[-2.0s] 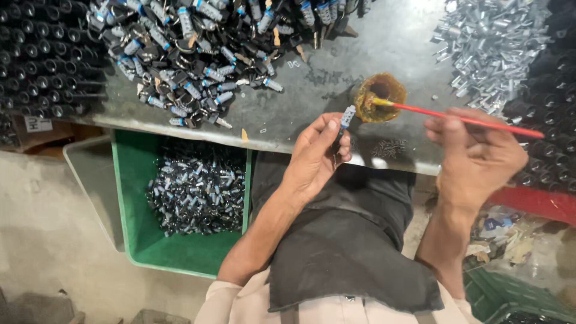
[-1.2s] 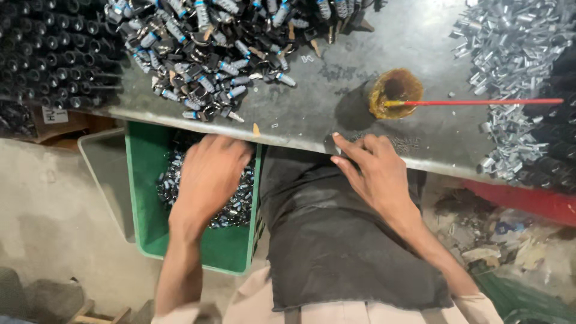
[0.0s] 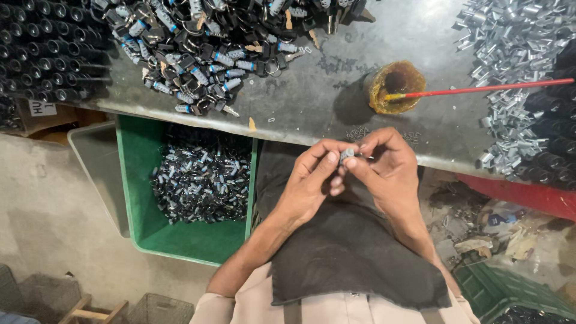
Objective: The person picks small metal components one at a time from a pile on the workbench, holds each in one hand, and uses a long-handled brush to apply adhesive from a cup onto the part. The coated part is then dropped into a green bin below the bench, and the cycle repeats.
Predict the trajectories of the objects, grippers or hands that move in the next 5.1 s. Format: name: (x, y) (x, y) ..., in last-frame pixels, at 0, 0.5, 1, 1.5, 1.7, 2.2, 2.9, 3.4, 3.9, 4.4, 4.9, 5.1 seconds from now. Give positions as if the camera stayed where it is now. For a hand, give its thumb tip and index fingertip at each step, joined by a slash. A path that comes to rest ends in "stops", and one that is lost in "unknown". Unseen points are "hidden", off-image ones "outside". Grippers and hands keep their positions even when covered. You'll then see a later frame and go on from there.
red long-handled brush: (480, 89) (459, 104) (468, 134) (480, 82) stops
lock cylinder with key: (347, 157) (356, 123) (360, 119) hidden hidden hidden hidden hidden hidden hidden hidden hidden
lock cylinder with key: (286, 47) (286, 47) (286, 47) (286, 47) (304, 80) (347, 160) outside hidden hidden hidden hidden hidden
lock cylinder with key: hidden hidden hidden hidden hidden (291, 50) (277, 69) (267, 82) (275, 116) (282, 150) (290, 185) (307, 170)
left hand: (336, 154)/(351, 153) (342, 124)/(351, 121) (344, 120)/(358, 118) (269, 121)/(266, 118) (292, 61)/(290, 49) (330, 160)/(332, 137) (294, 88)/(291, 74) (275, 79)/(280, 71) (323, 172)/(315, 172) (324, 153)/(325, 151) (291, 175)/(298, 176) (305, 166)/(309, 168)
right hand: (352, 164)/(365, 149) (448, 109)/(457, 99) (465, 130)/(464, 131) (424, 129)/(421, 122) (394, 153)/(387, 144) (362, 156)/(336, 141) outside outside/(567, 8) (384, 186)/(377, 173) (346, 152)/(346, 133) (337, 158)/(334, 135) (338, 157)/(339, 136)

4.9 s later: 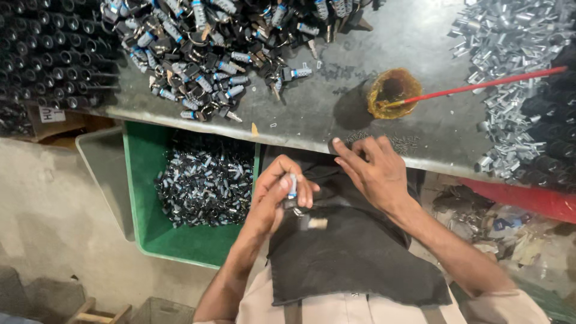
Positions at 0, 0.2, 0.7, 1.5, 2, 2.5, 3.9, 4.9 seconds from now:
red long-handled brush: (475, 86) (475, 86) (475, 86) (475, 86) (464, 99) (479, 135) (477, 89) (477, 89)
lock cylinder with key: (292, 188) (308, 174) (329, 163) (349, 171) (355, 132) (365, 123) hidden hidden
lock cylinder with key: (299, 72) (299, 72) (299, 72) (299, 72) (299, 72) (299, 72) (315, 145) (337, 152)
left hand: (292, 179)/(299, 179) (306, 170)/(310, 172) (335, 169)/(328, 156) (345, 184)/(336, 169) (342, 140)/(347, 133) (350, 128)/(359, 125) (314, 151)/(321, 142) (336, 160)/(341, 147)
right hand: (338, 162)/(335, 140) (339, 161)/(340, 140) (353, 169)/(358, 163) (352, 179)/(355, 165) (441, 106)/(448, 96) (466, 126)/(465, 125) (353, 164)/(348, 155) (353, 159)/(369, 143)

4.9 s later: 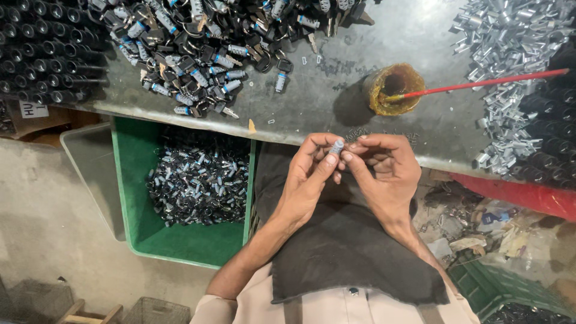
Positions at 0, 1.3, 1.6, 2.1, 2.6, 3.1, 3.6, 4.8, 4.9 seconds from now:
red long-handled brush: (477, 85) (453, 100) (469, 128) (458, 119) (458, 119) (458, 119) (458, 119) (466, 123) (472, 130)
lock cylinder with key: (336, 148) (356, 120) (361, 114) hidden hidden hidden hidden hidden hidden
lock cylinder with key: (281, 81) (281, 81) (281, 81) (281, 81) (281, 86) (336, 151) (344, 151) (365, 107) (363, 104)
left hand: (335, 156)/(339, 144) (344, 126)/(351, 120) (344, 119)/(357, 117) (292, 174)/(295, 164) (281, 92)/(269, 88) (327, 145)/(352, 149) (339, 160)/(345, 145) (349, 112)/(360, 108) (347, 111)/(358, 106)
right hand: (351, 156)/(367, 140) (452, 103)/(458, 98) (475, 121)/(475, 121) (381, 157)/(381, 141) (336, 156)/(340, 134) (357, 160)/(366, 154) (349, 158)/(359, 155) (467, 123)/(471, 119) (479, 130)/(481, 124)

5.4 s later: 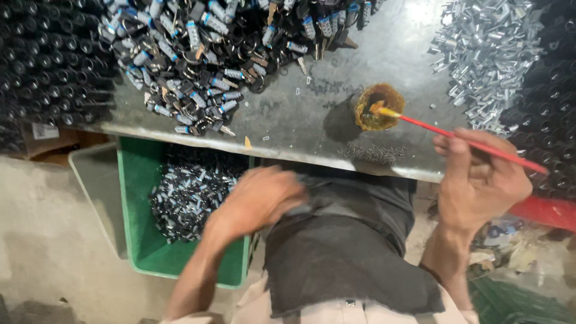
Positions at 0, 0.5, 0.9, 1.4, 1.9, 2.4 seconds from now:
red long-handled brush: (462, 140) (449, 104) stops
lock cylinder with key: (298, 48) (282, 71) (268, 91) (311, 154) (323, 161) (324, 148)
left hand: (280, 200)/(289, 196) (302, 75)/(297, 69) (273, 96)/(281, 91) (313, 156)/(322, 157) (329, 167)/(325, 167) (329, 150)/(320, 152)
right hand: (456, 136)/(458, 132) (362, 171)/(361, 156) (335, 163)/(343, 140) (335, 172)/(334, 160) (339, 176)/(343, 167) (341, 162)/(342, 155)

